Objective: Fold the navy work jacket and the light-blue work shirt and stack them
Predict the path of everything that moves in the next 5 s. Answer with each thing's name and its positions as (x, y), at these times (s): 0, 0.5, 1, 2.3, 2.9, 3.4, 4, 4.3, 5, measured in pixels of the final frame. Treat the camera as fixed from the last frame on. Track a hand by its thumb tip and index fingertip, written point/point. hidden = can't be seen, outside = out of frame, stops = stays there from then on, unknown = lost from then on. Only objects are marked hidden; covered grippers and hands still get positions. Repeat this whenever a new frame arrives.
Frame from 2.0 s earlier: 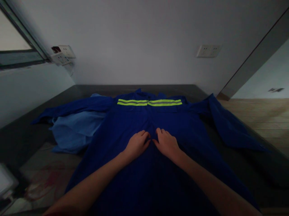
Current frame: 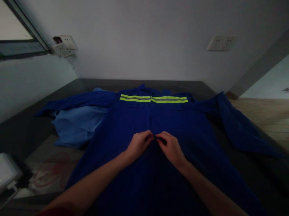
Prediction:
left hand: (152, 138)/(153, 139) (152, 139)/(153, 139) (153, 138)/(150, 133) (154, 139)/(153, 140) (153, 141)/(152, 143) (154, 141)/(154, 142) (153, 140)/(152, 142) (154, 140)/(154, 139) (153, 138)/(153, 141)

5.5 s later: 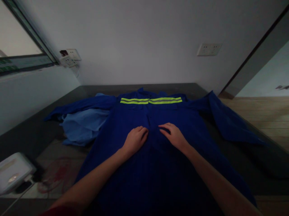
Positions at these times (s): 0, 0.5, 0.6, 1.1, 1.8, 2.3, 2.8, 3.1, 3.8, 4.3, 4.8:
navy work jacket with reflective stripes: (151, 131) (151, 129) (151, 129) (151, 127) (151, 125) stops
right hand: (161, 130)/(158, 127) (166, 126)/(165, 120) (166, 124)/(165, 118) (166, 118)/(166, 114) (152, 149)/(153, 147) (163, 152)/(156, 146) (164, 148)/(161, 145) (161, 145)/(157, 142) (158, 147)/(153, 146) stops

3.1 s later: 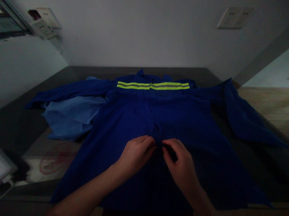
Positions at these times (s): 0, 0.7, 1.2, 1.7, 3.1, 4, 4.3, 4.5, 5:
left hand: (153, 147)/(154, 147) (152, 148)/(153, 150) (153, 149)/(155, 151) (152, 149)/(154, 151) (152, 146)/(152, 140) (151, 151)/(154, 145) stops
right hand: (166, 147)/(161, 143) (162, 149)/(156, 149) (162, 148)/(157, 146) (162, 148)/(158, 146) (158, 144)/(153, 145) (160, 148)/(153, 152) (160, 146)/(156, 151) (160, 147)/(157, 150) (160, 146)/(156, 148)

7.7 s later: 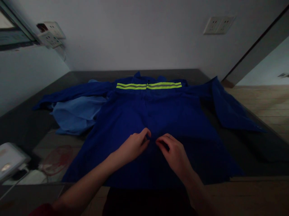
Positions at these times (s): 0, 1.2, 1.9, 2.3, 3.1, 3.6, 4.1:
left hand: (148, 141)/(152, 137) (148, 168)/(151, 168) (149, 169)/(151, 164) (149, 169)/(151, 169) stops
right hand: (159, 142)/(155, 144) (153, 173)/(150, 167) (166, 167)/(165, 165) (167, 164)/(168, 161) (158, 167)/(154, 166) (161, 166)/(157, 164) (164, 165)/(156, 161)

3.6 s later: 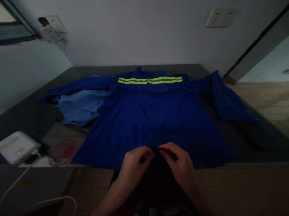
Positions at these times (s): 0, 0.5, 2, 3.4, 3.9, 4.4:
left hand: (151, 155)/(153, 157) (151, 155)/(153, 155) (148, 153)/(152, 153) (150, 153)/(151, 151) (149, 154)/(150, 148) (151, 152)/(152, 155)

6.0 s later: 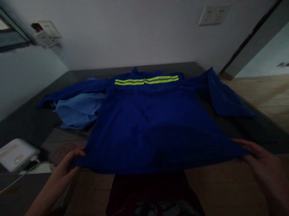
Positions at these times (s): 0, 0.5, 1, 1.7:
navy work jacket with reflective stripes: (148, 109) (147, 107) (149, 75) (147, 106)
right hand: (236, 150)/(231, 141) (209, 111)/(200, 110) (243, 74)/(245, 59) (226, 146)/(215, 139)

